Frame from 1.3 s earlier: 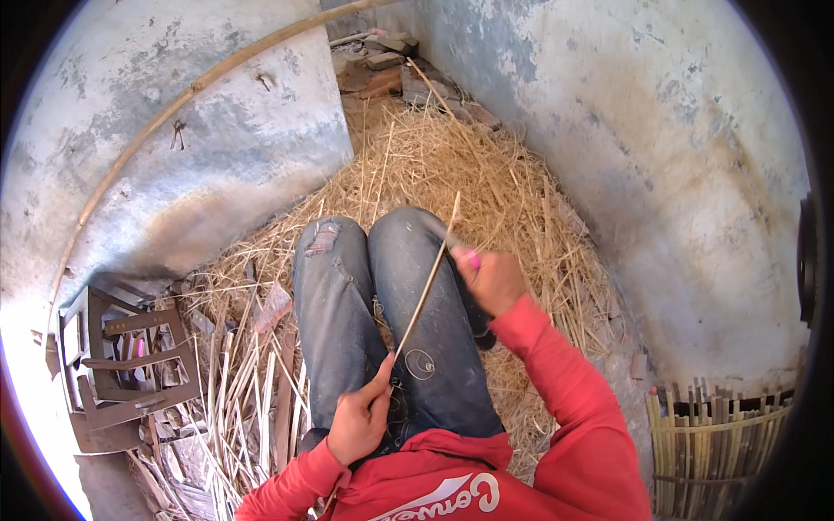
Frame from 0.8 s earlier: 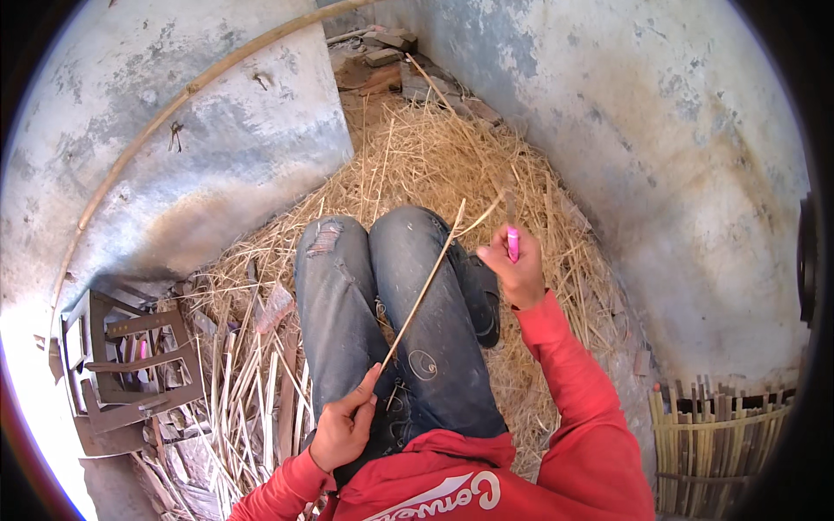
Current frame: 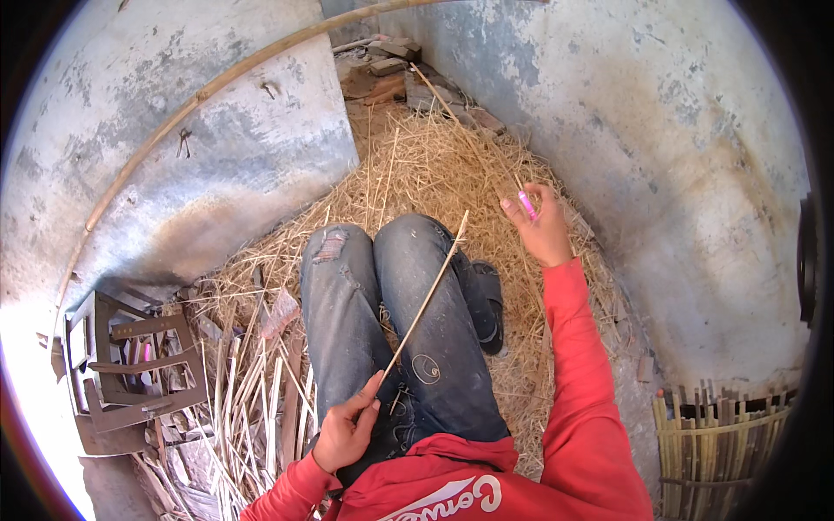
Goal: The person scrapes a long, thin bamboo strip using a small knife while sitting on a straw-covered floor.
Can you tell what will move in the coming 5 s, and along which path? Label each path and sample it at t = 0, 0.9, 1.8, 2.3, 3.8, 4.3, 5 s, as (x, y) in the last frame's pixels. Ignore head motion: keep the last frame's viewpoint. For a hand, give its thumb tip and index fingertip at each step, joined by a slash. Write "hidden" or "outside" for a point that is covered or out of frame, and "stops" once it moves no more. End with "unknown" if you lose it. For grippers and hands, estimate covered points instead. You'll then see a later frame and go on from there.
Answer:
long thin bamboo strip: (418, 318) (418, 312) (409, 316) (434, 275) (445, 263) stops
small pink-handled knife: (525, 199) (424, 292) (477, 225) (431, 287) (431, 297) (478, 229) (423, 286)
left hand: (375, 406)/(378, 376) (399, 361)/(404, 331) (333, 417)/(334, 397) (386, 355)/(389, 336) (387, 360)/(388, 346) (362, 381)/(366, 362) (379, 358)/(387, 334)
right hand: (518, 190)/(523, 192) (436, 297)/(451, 307) (484, 232)/(490, 249) (442, 290)/(454, 303) (447, 301)/(459, 316) (488, 236)/(489, 247) (437, 291)/(449, 307)

